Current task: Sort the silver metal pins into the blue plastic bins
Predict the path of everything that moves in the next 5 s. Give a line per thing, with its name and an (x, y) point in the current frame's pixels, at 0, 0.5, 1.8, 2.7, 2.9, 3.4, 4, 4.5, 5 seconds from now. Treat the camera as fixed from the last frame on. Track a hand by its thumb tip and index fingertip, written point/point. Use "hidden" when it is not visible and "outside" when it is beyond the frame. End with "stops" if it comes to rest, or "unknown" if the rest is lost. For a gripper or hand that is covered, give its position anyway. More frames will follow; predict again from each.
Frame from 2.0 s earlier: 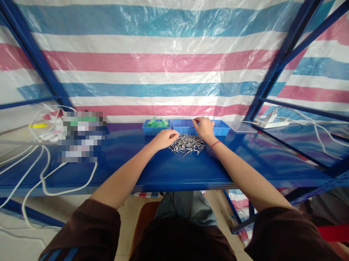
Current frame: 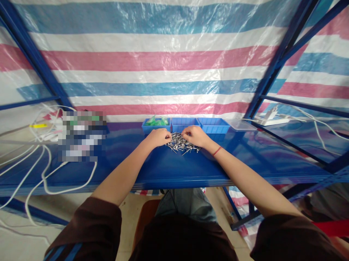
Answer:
silver metal pin: (171, 136) (177, 132) (179, 128) hidden hidden hidden hidden hidden hidden
silver metal pin: hidden hidden hidden hidden hidden (177, 128) (179, 126) (193, 118) hidden
left hand: (169, 139)/(171, 140) (173, 135)/(176, 133) (177, 129)/(178, 130) (172, 141)/(173, 141) (173, 139)/(173, 141) (175, 128)/(176, 130) (177, 129)/(176, 129) (171, 131)/(173, 131) (174, 140)/(175, 140)
right hand: (183, 134)/(182, 138) (182, 135)/(180, 137) (181, 127)/(183, 130) (186, 130)/(184, 132) (185, 129)/(183, 132) (178, 130)/(177, 130) (181, 128)/(179, 128) (192, 119)/(191, 122) (190, 124)/(188, 121)

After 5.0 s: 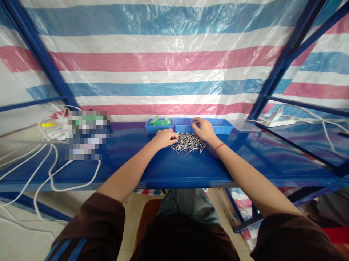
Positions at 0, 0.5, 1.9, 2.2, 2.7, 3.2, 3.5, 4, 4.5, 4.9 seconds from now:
silver metal pin: hidden (180, 133) (181, 124) (181, 125) hidden hidden hidden hidden hidden hidden
left hand: (177, 140)/(178, 140) (178, 134)/(178, 135) (179, 126)/(180, 124) (179, 126)/(180, 126) (174, 132)/(177, 133) (177, 140)/(178, 140) (179, 138)/(179, 139) (180, 131)/(180, 133) (181, 127)/(181, 127) (181, 125)/(180, 125)
right hand: (193, 124)/(192, 121) (184, 132)/(182, 135) (182, 127)/(182, 125) (182, 127)/(182, 127) (194, 120)/(194, 118) (188, 126)/(185, 122) (184, 130)/(181, 129) (183, 133)/(182, 134) (183, 127)/(183, 132) (183, 127)/(183, 131)

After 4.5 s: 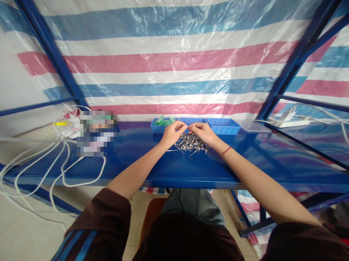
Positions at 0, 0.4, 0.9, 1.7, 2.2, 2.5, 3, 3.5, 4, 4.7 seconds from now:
silver metal pin: hidden hidden hidden hidden hidden hidden (178, 135) (184, 129) (185, 129) hidden
left hand: (186, 127)/(186, 127) (186, 125)/(186, 125) (186, 127)/(187, 127) (171, 132)/(176, 133) (174, 139)/(177, 140) (176, 139)/(177, 141) (177, 134)/(177, 137) (184, 131)/(185, 132) (184, 131)/(182, 130) (177, 139)/(182, 139)
right hand: (189, 127)/(189, 132) (189, 127)/(188, 130) (188, 125)/(189, 125) (184, 137)/(185, 138) (178, 145)/(176, 144) (185, 134)/(184, 136) (185, 135)/(184, 136) (184, 129)/(186, 131) (187, 129)/(186, 129) (198, 122)/(198, 122)

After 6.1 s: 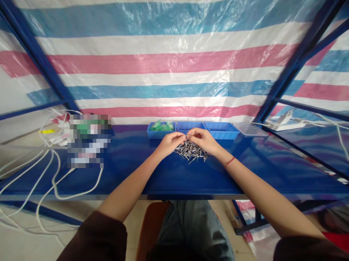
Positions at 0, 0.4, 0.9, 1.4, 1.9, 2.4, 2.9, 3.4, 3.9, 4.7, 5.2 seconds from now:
silver metal pin: hidden hidden hidden hidden hidden (188, 137) (187, 138) (190, 129) (194, 131) hidden hidden
left hand: (186, 138)/(186, 139) (186, 139)/(184, 139) (185, 136)/(184, 138) (185, 158)/(189, 159) (190, 148)/(191, 150) (189, 141)/(188, 140) (187, 141)/(186, 141) (185, 137)/(184, 133) (178, 142)/(183, 142) (181, 138)/(182, 139) (188, 140)/(189, 142)
right hand: (186, 138)/(187, 138) (184, 138)/(184, 138) (187, 136)/(186, 139) (195, 128)/(194, 126) (194, 136)/(191, 137) (188, 138)/(187, 139) (188, 138)/(188, 139) (193, 131)/(192, 134) (197, 133)/(195, 135) (190, 141)/(188, 141) (187, 136)/(187, 138)

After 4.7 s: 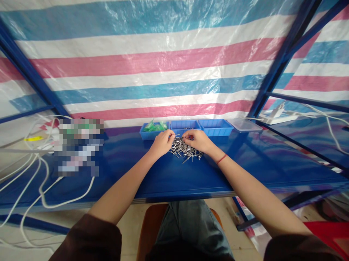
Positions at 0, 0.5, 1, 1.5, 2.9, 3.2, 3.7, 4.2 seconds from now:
silver metal pin: (175, 136) (179, 135) (179, 134) (188, 124) hidden hidden hidden hidden
silver metal pin: hidden hidden hidden hidden (178, 135) (177, 134) (178, 133) (190, 123)
left hand: (174, 136)/(175, 137) (181, 138)/(182, 140) (178, 135)/(178, 134) (164, 141)/(168, 142) (179, 138)/(178, 136) (178, 137)/(178, 137) (177, 136)/(174, 136) (166, 134)/(168, 132)
right hand: (183, 139)/(181, 140) (179, 134)/(179, 136) (181, 134)/(180, 137) (187, 126)/(188, 125) (178, 132)/(179, 134) (179, 134)/(176, 135) (180, 135)/(176, 136) (191, 124)/(192, 127)

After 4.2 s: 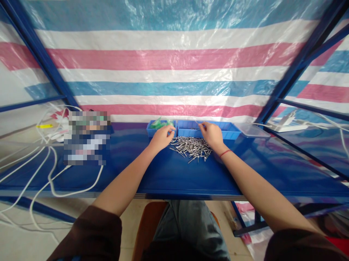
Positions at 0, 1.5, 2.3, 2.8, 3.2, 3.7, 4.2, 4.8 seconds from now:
silver metal pin: hidden (186, 135) (186, 130) (202, 124) hidden hidden hidden hidden
silver metal pin: hidden hidden hidden hidden hidden (164, 138) (184, 135) hidden
left hand: (174, 133)/(175, 131) (186, 136)/(185, 139) (184, 134)/(182, 131) (159, 138)/(160, 136) (156, 139)/(159, 139) (160, 140)/(161, 142) (185, 137)/(182, 136) (182, 143)/(184, 144)
right hand: (199, 124)/(199, 128) (187, 134)/(187, 137) (189, 131)/(188, 134) (201, 124)/(202, 121) (197, 130)/(194, 130) (193, 134)/(190, 135) (186, 139)/(180, 136) (194, 140)/(191, 143)

